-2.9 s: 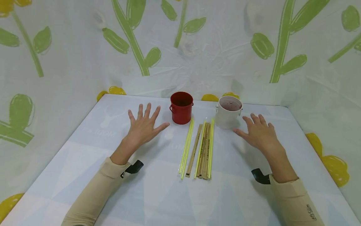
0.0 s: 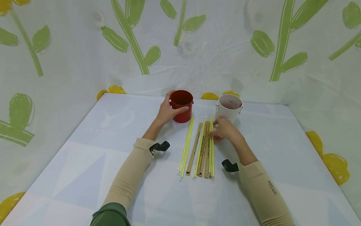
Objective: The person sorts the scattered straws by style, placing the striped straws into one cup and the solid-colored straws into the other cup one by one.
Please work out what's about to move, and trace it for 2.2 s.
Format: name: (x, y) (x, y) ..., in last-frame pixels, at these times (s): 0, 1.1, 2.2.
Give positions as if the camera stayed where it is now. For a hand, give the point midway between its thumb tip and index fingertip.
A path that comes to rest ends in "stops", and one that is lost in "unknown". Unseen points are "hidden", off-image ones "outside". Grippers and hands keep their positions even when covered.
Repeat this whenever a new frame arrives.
yellow wrapped straw: (213, 147) (214, 139) (212, 129)
right hand: (211, 130) (210, 123) (209, 116)

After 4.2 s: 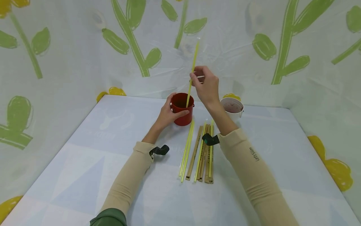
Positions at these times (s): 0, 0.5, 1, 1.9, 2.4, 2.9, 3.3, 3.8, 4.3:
yellow wrapped straw: (192, 74) (189, 85) (187, 87) (182, 86) stops
right hand: (190, 71) (188, 83) (187, 89) (195, 95) (203, 109) (204, 123) (210, 131) (211, 133) (211, 134)

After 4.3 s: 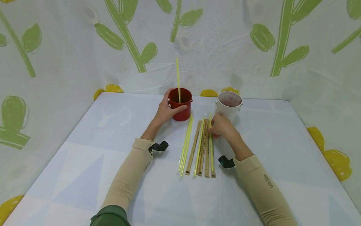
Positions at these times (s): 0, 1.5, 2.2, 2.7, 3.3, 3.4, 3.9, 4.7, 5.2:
yellow wrapped straw: (212, 144) (207, 142) (209, 138) (209, 129) (208, 118) (207, 117) (209, 109) (214, 96) (212, 94)
right hand: (209, 129) (204, 130) (204, 126) (205, 117) (206, 108) (206, 107) (208, 104) (212, 96) (209, 93)

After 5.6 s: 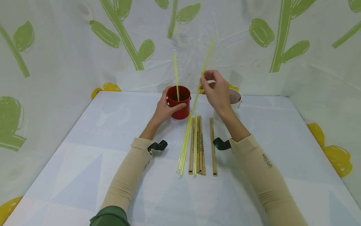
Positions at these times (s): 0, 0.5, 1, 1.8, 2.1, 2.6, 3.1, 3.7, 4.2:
yellow wrapped straw: (203, 75) (196, 61) (194, 56) (184, 75) (182, 79) (181, 80) (183, 80) (178, 78) (178, 78)
right hand: (201, 76) (195, 63) (192, 60) (183, 81) (181, 86) (180, 88) (182, 86) (188, 85) (196, 87)

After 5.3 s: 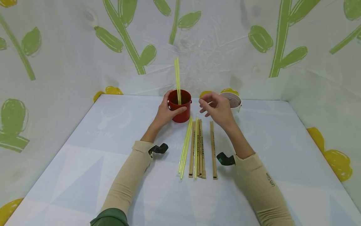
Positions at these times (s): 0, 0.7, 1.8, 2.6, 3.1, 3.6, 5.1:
yellow wrapped straw: (196, 148) (196, 148) (196, 148) (197, 148) (198, 148) (199, 148) (202, 137)
right hand: (200, 100) (195, 111) (193, 128) (196, 134) (196, 134) (195, 132) (198, 120)

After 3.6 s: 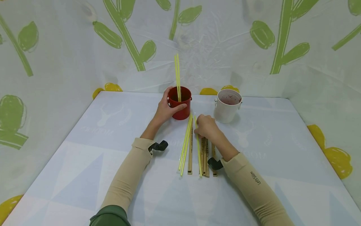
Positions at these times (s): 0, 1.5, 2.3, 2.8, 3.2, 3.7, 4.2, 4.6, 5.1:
yellow wrapped straw: (199, 145) (202, 134) (201, 123) (201, 121) (202, 117) (202, 111) (205, 103) (207, 99) (208, 85)
right hand: (195, 130) (198, 117) (200, 107) (201, 103) (200, 103) (201, 101) (204, 96) (207, 92) (209, 79)

